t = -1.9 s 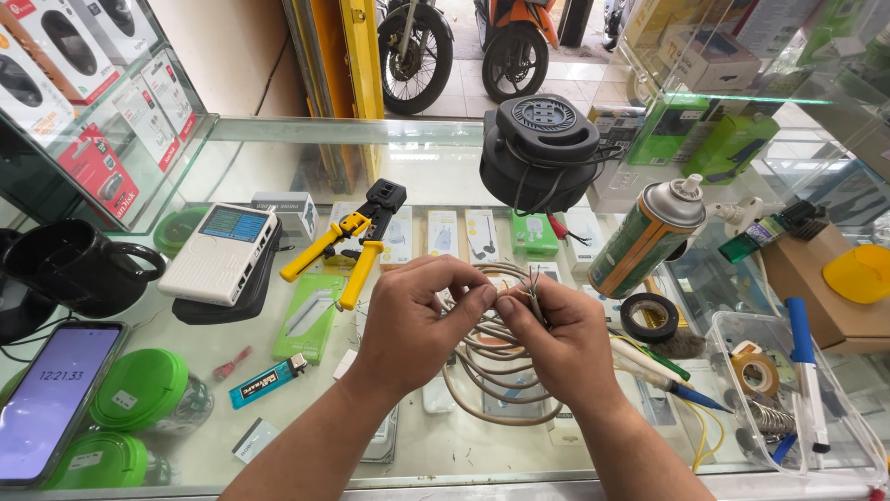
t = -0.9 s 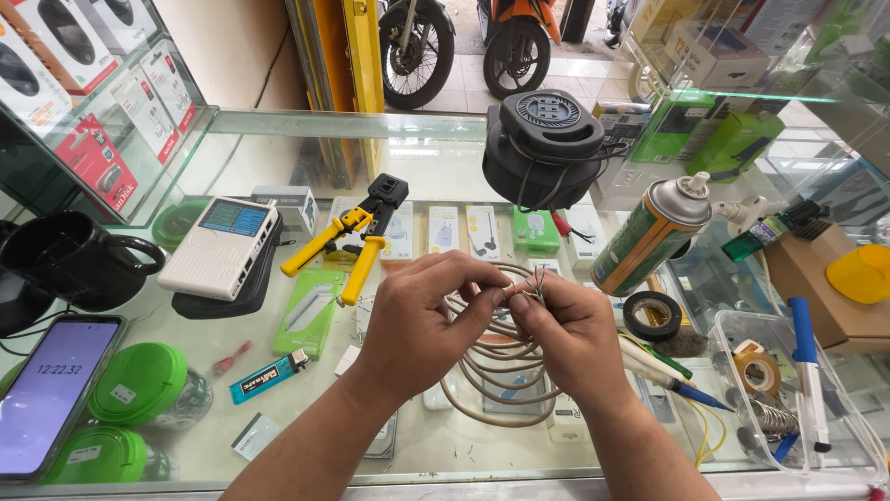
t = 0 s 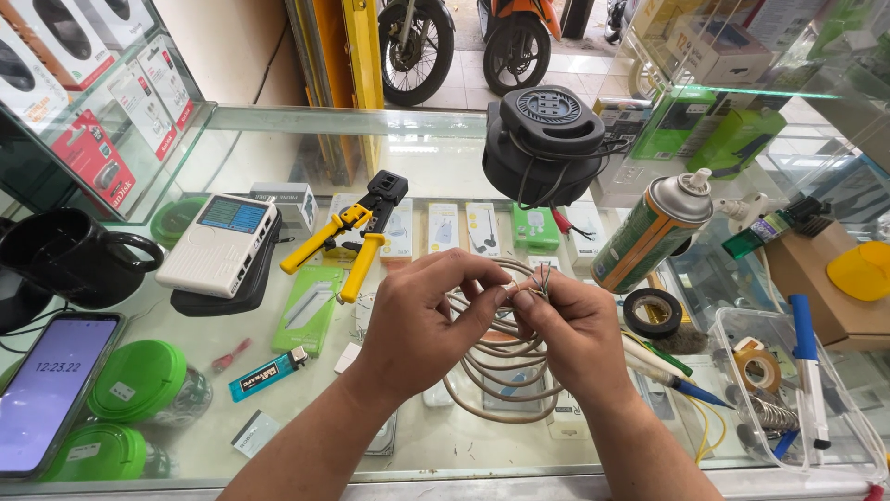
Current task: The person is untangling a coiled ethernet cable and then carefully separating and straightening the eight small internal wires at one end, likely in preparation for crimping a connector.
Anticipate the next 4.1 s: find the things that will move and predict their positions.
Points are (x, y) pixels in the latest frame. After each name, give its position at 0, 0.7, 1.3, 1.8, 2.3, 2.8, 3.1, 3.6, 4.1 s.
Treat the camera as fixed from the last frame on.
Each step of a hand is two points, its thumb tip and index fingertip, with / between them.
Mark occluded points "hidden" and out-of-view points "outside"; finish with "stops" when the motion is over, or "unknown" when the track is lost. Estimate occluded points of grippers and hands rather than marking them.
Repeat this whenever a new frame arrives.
coiled grey ethernet cable: (501, 341) (499, 340) (496, 341) (494, 342) (507, 343) (507, 337) (501, 336) (492, 334) (487, 327)
left hand: (495, 287)/(509, 280) (499, 282)/(508, 278) (501, 284)/(512, 274) (500, 293)/(517, 285) (496, 300)/(505, 296) (493, 288)/(498, 282) (489, 281)/(494, 278) (484, 285)/(488, 282) (472, 255)/(492, 250)
right hand: (518, 297)/(505, 313) (518, 294)/(502, 303) (513, 297)/(502, 311) (513, 301)/(511, 320) (510, 312)/(505, 319) (509, 298)/(498, 299) (507, 293)/(495, 295) (498, 297)/(487, 297) (509, 279)/(492, 286)

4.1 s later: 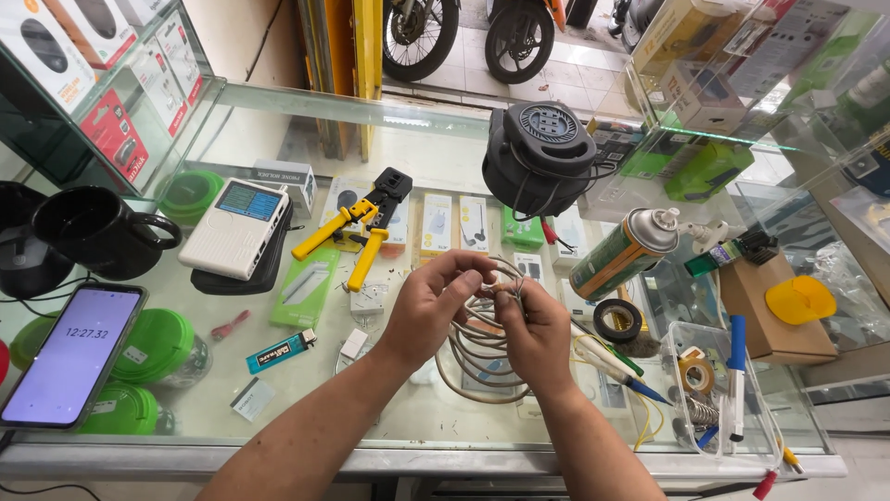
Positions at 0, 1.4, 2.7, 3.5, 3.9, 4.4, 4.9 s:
coiled grey ethernet cable: (484, 331) (469, 309) (479, 305) (481, 305) (475, 306) (476, 309) (482, 309)
left hand: (479, 273)/(494, 268) (492, 312)/(497, 308) (499, 321)/(506, 320) (502, 326)/(504, 322) (506, 324)/(510, 321) (498, 317)/(500, 318) (494, 314)/(501, 311)
right hand: (505, 292)/(490, 295) (504, 330)/(513, 320) (514, 327)/(518, 325) (516, 332)/(517, 326) (523, 328)/(520, 324) (509, 329)/(510, 331) (499, 323)/(508, 327)

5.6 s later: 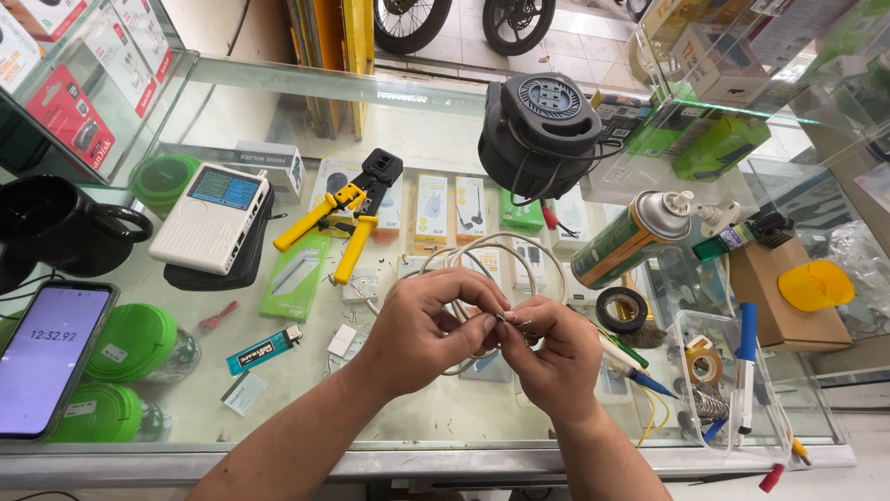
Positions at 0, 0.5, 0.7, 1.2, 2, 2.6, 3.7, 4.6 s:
coiled grey ethernet cable: (484, 303) (488, 302) (478, 303) (475, 309) stops
left hand: (485, 322)/(498, 318) (482, 320)/(494, 318) (482, 320)/(490, 318) (477, 311)/(499, 303) (480, 303)/(488, 306) (482, 314)/(490, 308) (484, 306)/(492, 302) (476, 288)/(483, 291)
right hand: (503, 326)/(512, 328) (497, 327)/(508, 327) (499, 330)/(510, 333) (488, 328)/(499, 332) (487, 323)/(485, 321) (484, 323)/(489, 331) (497, 312)/(495, 324) (486, 307)/(479, 300)

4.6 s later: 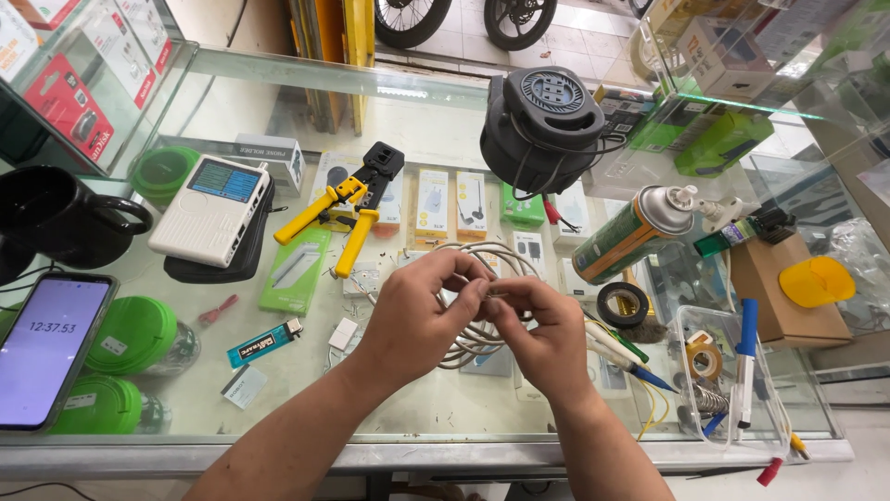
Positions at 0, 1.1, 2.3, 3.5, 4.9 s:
left hand: (479, 281)/(485, 285) (494, 296)/(502, 290) (487, 309)/(494, 307) (472, 305)/(481, 300) (476, 296)/(487, 299)
right hand: (488, 301)/(481, 294) (503, 306)/(496, 301) (496, 311)/(491, 326) (485, 322)/(474, 317) (485, 308)/(490, 319)

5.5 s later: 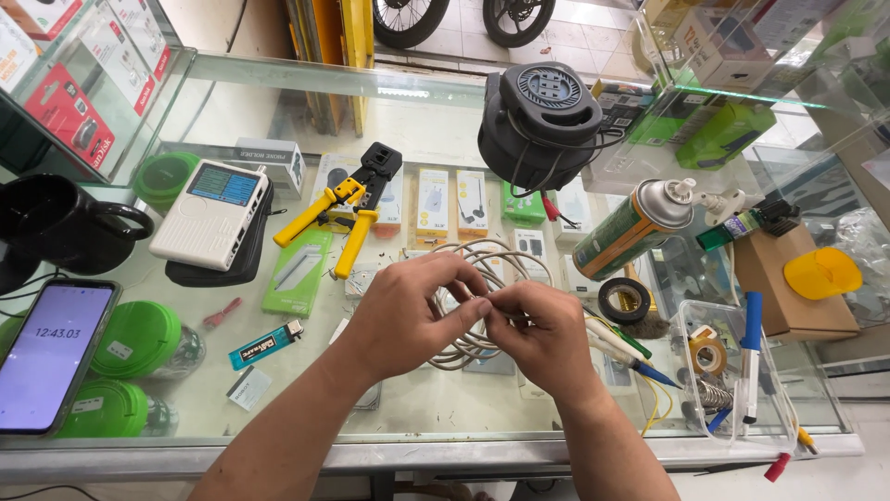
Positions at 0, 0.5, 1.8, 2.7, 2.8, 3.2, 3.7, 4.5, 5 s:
coiled grey ethernet cable: (478, 302) (470, 320) (455, 314) stops
left hand: (487, 304)/(485, 295) (487, 305)/(489, 308) (470, 270)/(471, 250) (491, 281)/(494, 255) (493, 285)/(497, 258) (482, 282)/(483, 277) (479, 281)/(480, 249) (483, 281)/(480, 288) (481, 272)/(477, 234)
right hand: (485, 305)/(484, 310) (491, 318)/(497, 327) (489, 298)/(473, 301) (498, 289)/(483, 290) (491, 294)/(476, 295) (476, 306)/(461, 305) (510, 282)/(489, 264) (484, 301)/(485, 288) (494, 271)/(496, 268)

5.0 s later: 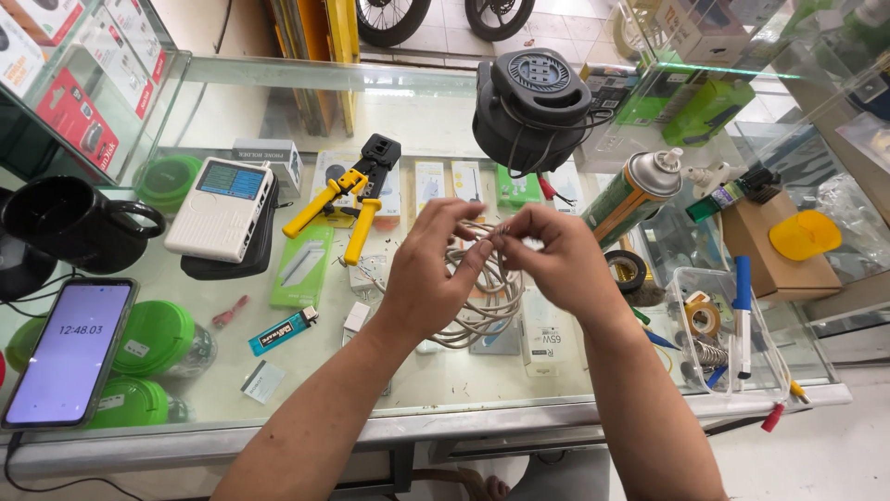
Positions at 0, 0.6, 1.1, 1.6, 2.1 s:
coiled grey ethernet cable: (470, 284) (474, 280) (460, 257) (461, 262) (435, 269)
left hand: (490, 241)/(484, 208) (501, 252)/(488, 295) (507, 264)/(489, 273) (510, 265)/(487, 279) (508, 269)/(486, 271)
right hand: (500, 243)/(502, 241) (500, 231)/(497, 231) (512, 228)/(510, 234) (521, 215)/(516, 228) (494, 228)/(480, 239)

